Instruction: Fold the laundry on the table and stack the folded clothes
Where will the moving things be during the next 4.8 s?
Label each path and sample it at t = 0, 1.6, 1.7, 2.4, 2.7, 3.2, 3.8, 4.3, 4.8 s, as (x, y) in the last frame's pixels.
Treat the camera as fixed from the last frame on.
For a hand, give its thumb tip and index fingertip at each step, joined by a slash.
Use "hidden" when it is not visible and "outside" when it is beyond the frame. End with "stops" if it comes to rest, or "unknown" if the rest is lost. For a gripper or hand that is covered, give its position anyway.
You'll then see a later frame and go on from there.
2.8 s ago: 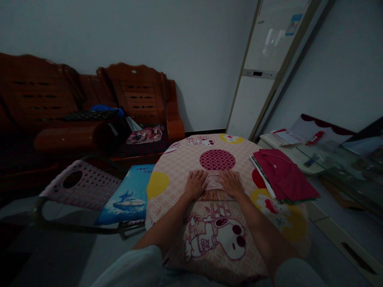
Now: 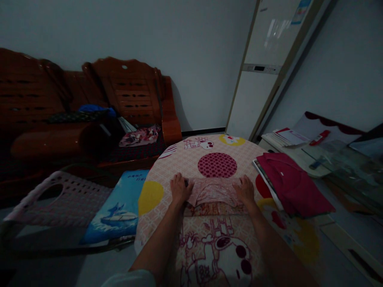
pale pink patterned garment: (214, 196) (291, 180) (288, 180) (282, 177) (221, 192) (184, 166) (186, 190) (176, 193) (188, 200)
magenta garment: (293, 183) (293, 183) (293, 183) (293, 183) (293, 183) (293, 183) (287, 179) (269, 179) (232, 207)
left hand: (191, 182)/(187, 181) (279, 159)/(282, 147) (255, 175)/(259, 165) (215, 191)/(218, 185) (227, 203)/(229, 185) (146, 149)/(152, 145) (195, 179)/(194, 172) (163, 163)/(161, 158) (225, 205)/(229, 190)
right hand: (235, 183)/(238, 179) (328, 203)/(340, 202) (327, 204)/(334, 200) (272, 184)/(268, 186) (251, 188)/(250, 192) (295, 195)/(292, 193) (295, 189)/(295, 190) (276, 182)/(272, 180) (267, 198)/(261, 198)

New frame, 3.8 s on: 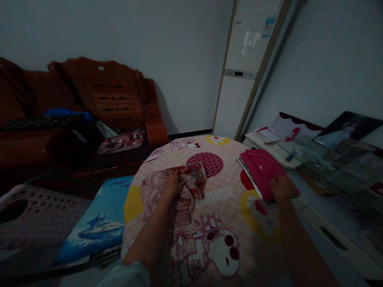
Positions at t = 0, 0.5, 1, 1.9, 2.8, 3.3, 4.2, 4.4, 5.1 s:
pale pink patterned garment: (175, 193) (165, 196) (180, 200) stops
magenta garment: (266, 171) (248, 171) (216, 199) (165, 197) (167, 224) stops
green plaid garment: hidden (273, 176) (273, 176) (264, 170) (225, 203) (163, 184) (144, 190) (145, 188) (162, 201)
left hand: (183, 180)/(181, 173) (149, 166)/(146, 162) (211, 200)/(214, 186) (162, 180)/(169, 178) (201, 181)/(206, 182) (163, 189)/(173, 179) (168, 173)/(170, 167) (178, 178)/(181, 171) (173, 179)/(176, 172)
right hand: (273, 180)/(273, 181) (254, 174)/(251, 173) (244, 186)/(240, 187) (276, 184)/(274, 185) (241, 184)/(239, 186) (229, 189)/(227, 193) (221, 197)/(221, 199) (222, 196)/(221, 198) (272, 183)/(272, 185)

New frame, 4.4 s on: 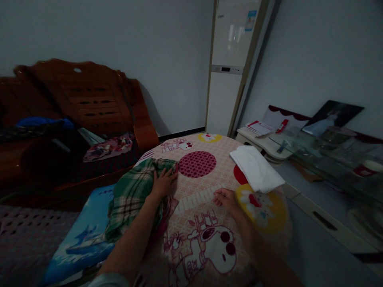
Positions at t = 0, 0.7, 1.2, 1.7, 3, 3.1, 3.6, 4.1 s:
green plaid garment: (135, 194) (154, 208) stops
white shirt with small print: (256, 167) (252, 165) (232, 173) (219, 200) (146, 185) stops
left hand: (170, 180)/(174, 173) (166, 182)/(169, 173) (168, 170)/(170, 163) (214, 196)/(219, 183) (152, 186)/(155, 173) (147, 187)/(150, 174) stops
right hand: (216, 194)/(215, 196) (265, 176)/(265, 177) (258, 165)/(256, 164) (240, 179)/(236, 180) (249, 175)/(249, 174) (258, 176)/(259, 175) (266, 175)/(266, 173) (261, 169)/(260, 170)

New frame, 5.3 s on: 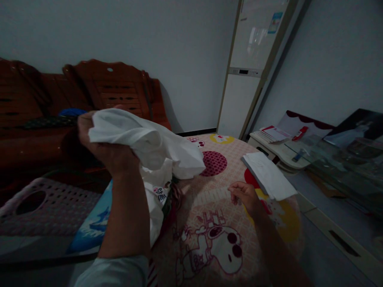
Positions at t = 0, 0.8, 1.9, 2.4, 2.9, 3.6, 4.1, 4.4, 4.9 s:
plain white shirt: (150, 143) (150, 183) (137, 235) stops
white shirt with black lettering: (271, 175) (266, 170) (230, 179) (220, 208) (147, 130) (158, 185) (156, 185) (156, 185) (150, 187)
gray shirt with white sleeves: (251, 171) (251, 171) (251, 171) (251, 171) (251, 171) (265, 171) (264, 171) (246, 167) (220, 186)
left hand: (90, 117)/(96, 107) (167, 179)/(167, 173) (185, 181)/(187, 168) (220, 228)/(225, 216) (180, 172)/(182, 167) (171, 179)/(167, 170) (160, 181)/(158, 171) (161, 181)/(160, 171) (180, 184)/(183, 173)
right hand: (229, 189)/(230, 192) (271, 178)/(269, 178) (243, 193)/(241, 193) (250, 198)/(246, 200) (239, 182)/(238, 185) (268, 182)/(266, 180) (280, 184)/(277, 183) (238, 185)/(235, 187) (216, 210)/(217, 215)

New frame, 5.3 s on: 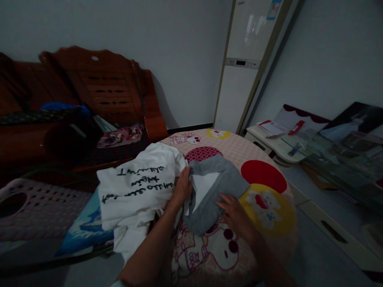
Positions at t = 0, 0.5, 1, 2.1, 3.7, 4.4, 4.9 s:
gray shirt with white sleeves: (212, 190) (216, 190) (221, 185) (227, 183) (225, 186) (222, 183) (221, 181)
left hand: (188, 182)/(190, 167) (193, 173)/(192, 167) (195, 179)/(187, 184) (182, 149)/(178, 154) (182, 209)/(188, 210) (202, 196)/(203, 193) (206, 166)/(207, 157)
right hand: (227, 214)/(216, 203) (231, 205)/(222, 201) (259, 194)/(251, 185) (284, 164)/(281, 150) unknown

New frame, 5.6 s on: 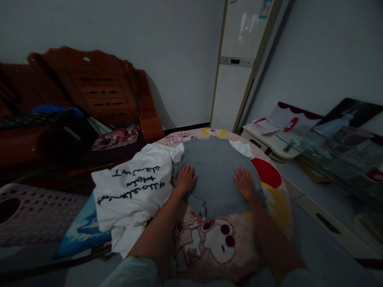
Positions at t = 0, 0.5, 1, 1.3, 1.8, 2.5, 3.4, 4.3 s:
left hand: (196, 177)/(194, 168) (182, 198)/(189, 189) (215, 221)/(222, 214) (217, 212)/(221, 208) (212, 194)/(215, 191) (220, 208)/(223, 208) (217, 199)/(218, 201) (217, 165)/(217, 163)
right hand: (234, 177)/(235, 171) (240, 198)/(235, 191) (236, 207)/(230, 203) (236, 202)/(232, 200) (238, 205)/(232, 204) (234, 206)/(228, 204) (249, 201)/(243, 198) (221, 185)/(218, 179)

